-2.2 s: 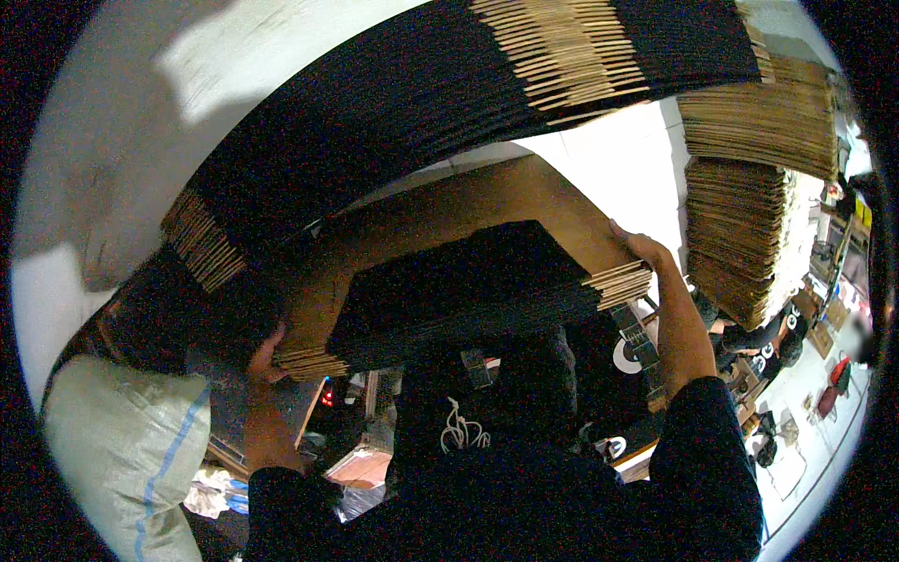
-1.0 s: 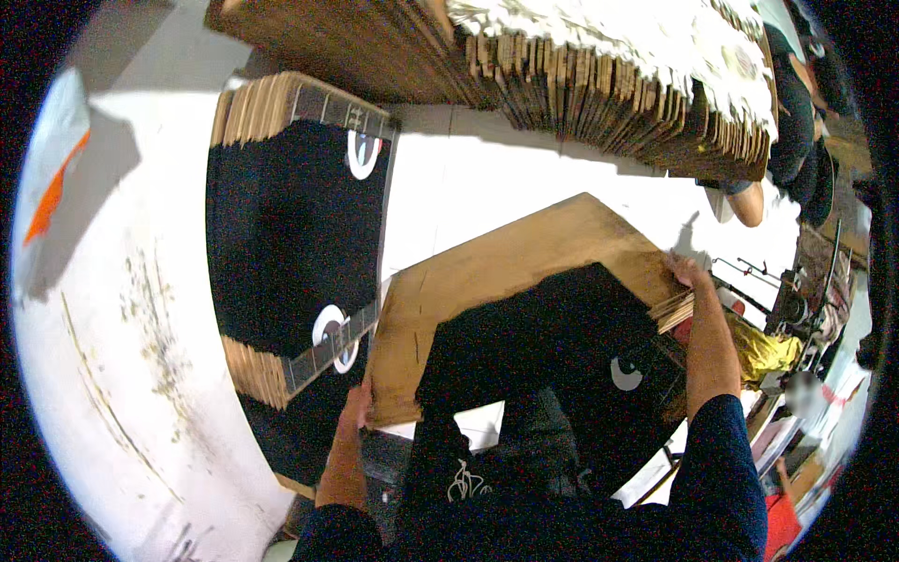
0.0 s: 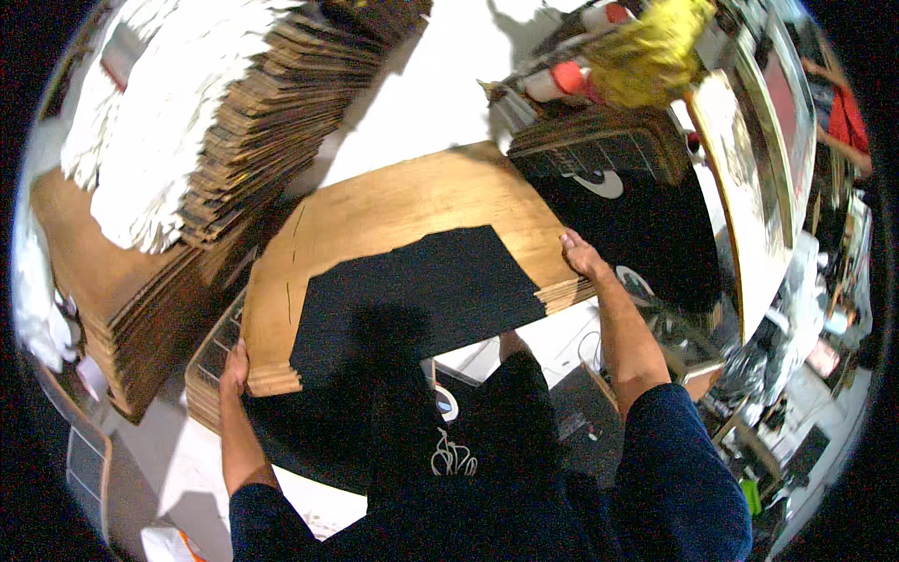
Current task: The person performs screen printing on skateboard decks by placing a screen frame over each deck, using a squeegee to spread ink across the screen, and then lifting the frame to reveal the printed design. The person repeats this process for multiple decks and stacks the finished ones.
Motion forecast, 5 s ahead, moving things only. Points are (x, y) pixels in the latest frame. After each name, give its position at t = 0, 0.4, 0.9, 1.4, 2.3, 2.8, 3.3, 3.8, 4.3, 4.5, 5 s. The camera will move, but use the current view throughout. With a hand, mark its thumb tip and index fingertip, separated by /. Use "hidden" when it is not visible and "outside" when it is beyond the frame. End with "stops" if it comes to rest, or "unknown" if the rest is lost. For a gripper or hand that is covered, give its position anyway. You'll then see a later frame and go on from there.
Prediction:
stack of wooden boards with black fabric: (407, 274) (436, 302) (493, 302) (549, 283) (645, 287) stops
left hand: (239, 336)/(246, 341) (240, 330)/(238, 331) (321, 231)/(301, 240) (452, 159)/(441, 162) (537, 293)/(497, 292) (626, 307)/(599, 289) (614, 342)/(592, 327) (613, 369)/(597, 356) (627, 344)/(610, 329) (628, 342)/(614, 325) (725, 319)/(724, 312)
right hand: (561, 235)/(565, 226) (568, 306)/(565, 300) (568, 360)/(564, 357) (620, 346)/(613, 346) (670, 351)/(691, 352) (660, 367)/(676, 359) (660, 345)/(656, 343) (702, 350)/(710, 354) (697, 357)/(708, 353) (698, 355)/(709, 352) (694, 360)/(694, 354)

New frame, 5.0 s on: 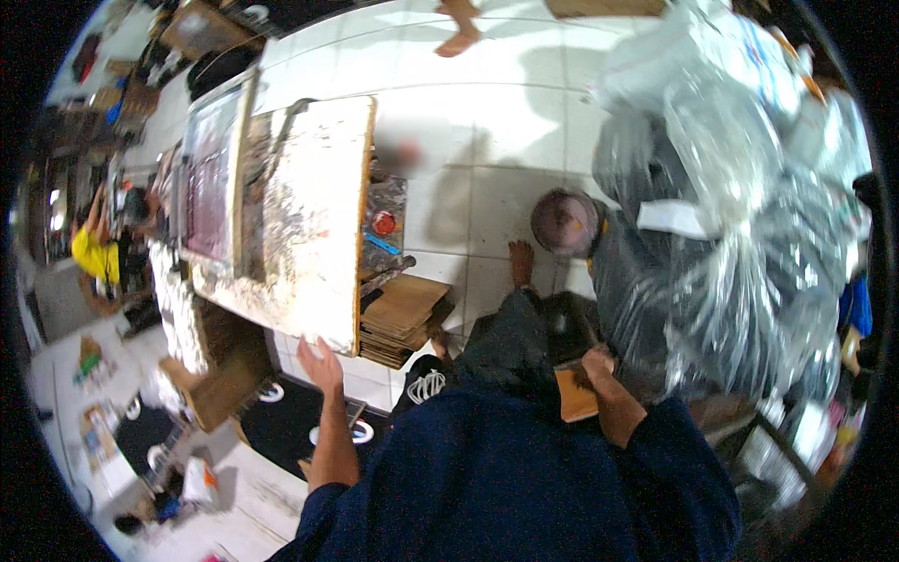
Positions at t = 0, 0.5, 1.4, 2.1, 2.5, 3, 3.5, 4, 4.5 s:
small bottle with purple cap: hidden hidden hidden hidden (279, 21) (191, 112) (215, 112) (370, 121) hidden
left hand: (319, 340)/(300, 337) (359, 319)/(333, 320) (283, 280)/(289, 297) (283, 284)/(285, 302) (306, 256)/(296, 295) (311, 242)/(296, 279) (315, 250)/(302, 287) (282, 298)/(290, 300) (274, 294)/(284, 298)
right hand: (576, 361)/(596, 348) (579, 276)/(590, 273) (490, 140)/(500, 139) (362, 147)/(358, 142) (275, 36)/(275, 38) (186, 125)/(198, 122) (214, 125)/(215, 124) (374, 122)/(367, 119) (395, 184)/(383, 189)

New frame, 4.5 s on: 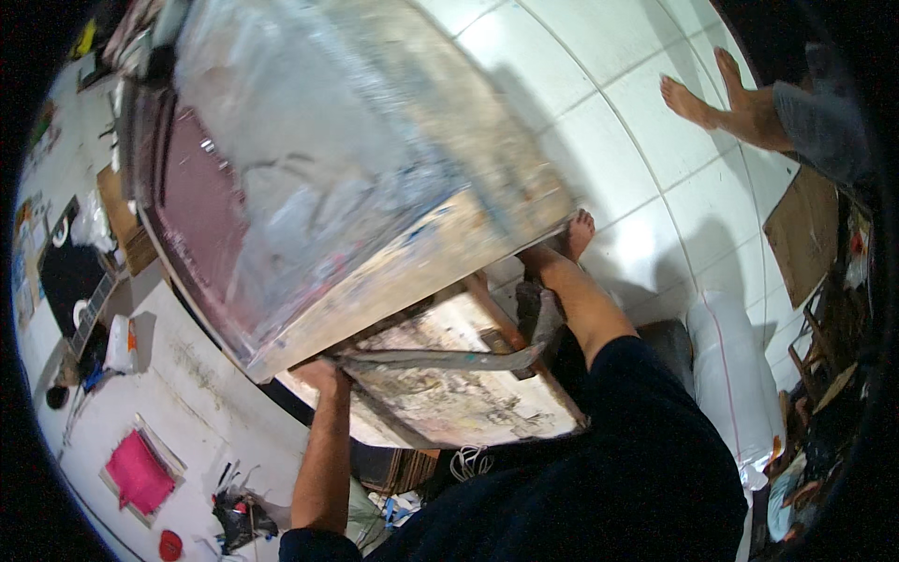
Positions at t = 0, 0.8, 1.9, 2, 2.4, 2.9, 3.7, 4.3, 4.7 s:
wooden screen printing frame: (337, 183) (334, 102) (118, 43) hidden hidden hidden hidden hidden hidden
board with eye-printed black fabric: hidden hidden hidden hidden hidden (328, 305) (251, 490) (300, 347) (309, 303)
bent metal prop arm: (442, 360) (404, 330) hidden hidden hidden hidden hidden hidden hidden
left hand: (288, 343)/(294, 331) (289, 345)/(307, 322) (272, 347)/(270, 338) (338, 354)/(343, 350) (398, 375)/(397, 369) (364, 385)/(363, 379) (310, 532)/(294, 532) (355, 417)/(348, 424) (349, 427)/(362, 420)
right hand: (493, 234)/(476, 222) (458, 278)/(462, 259) unknown

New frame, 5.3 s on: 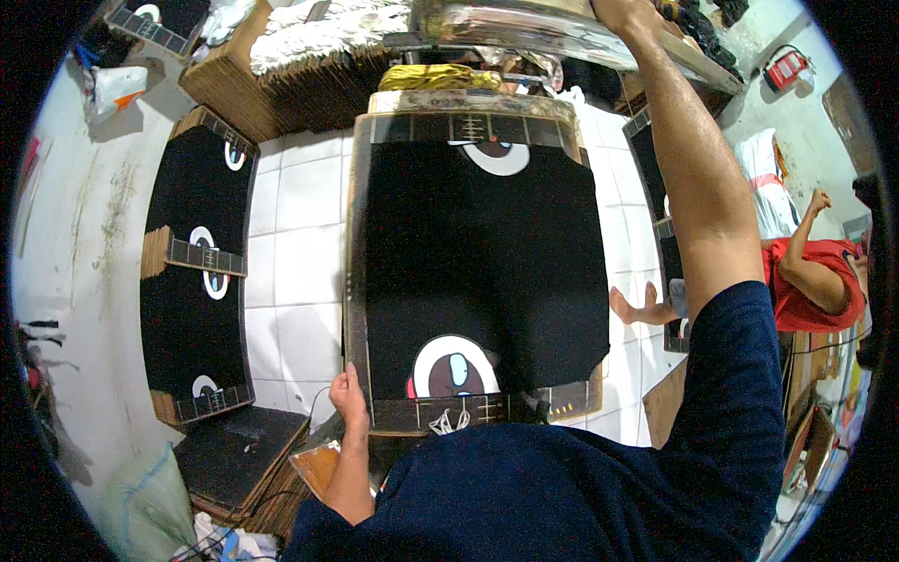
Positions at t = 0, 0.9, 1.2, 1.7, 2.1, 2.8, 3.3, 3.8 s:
wooden screen printing frame: (562, 31) (563, 29) (559, 19) (532, 157) (519, 168) (515, 162) stops
ink-stained squeegee: hidden hidden hidden (507, 82) (499, 89) (509, 145) (498, 106) (502, 113)
board with eye-printed black fabric: (475, 267) (478, 253) (479, 247) (484, 268) stops
left hand: (352, 364)/(356, 376) (373, 350)/(345, 352) (376, 312)/(348, 314) (411, 216)/(430, 221) (460, 266)/(415, 225) stops
right hand: outside outside outside (535, 188)/(555, 156) (504, 105)/(507, 67) (517, 161)/(512, 141) (508, 122)/(505, 104) (512, 122)/(506, 108)

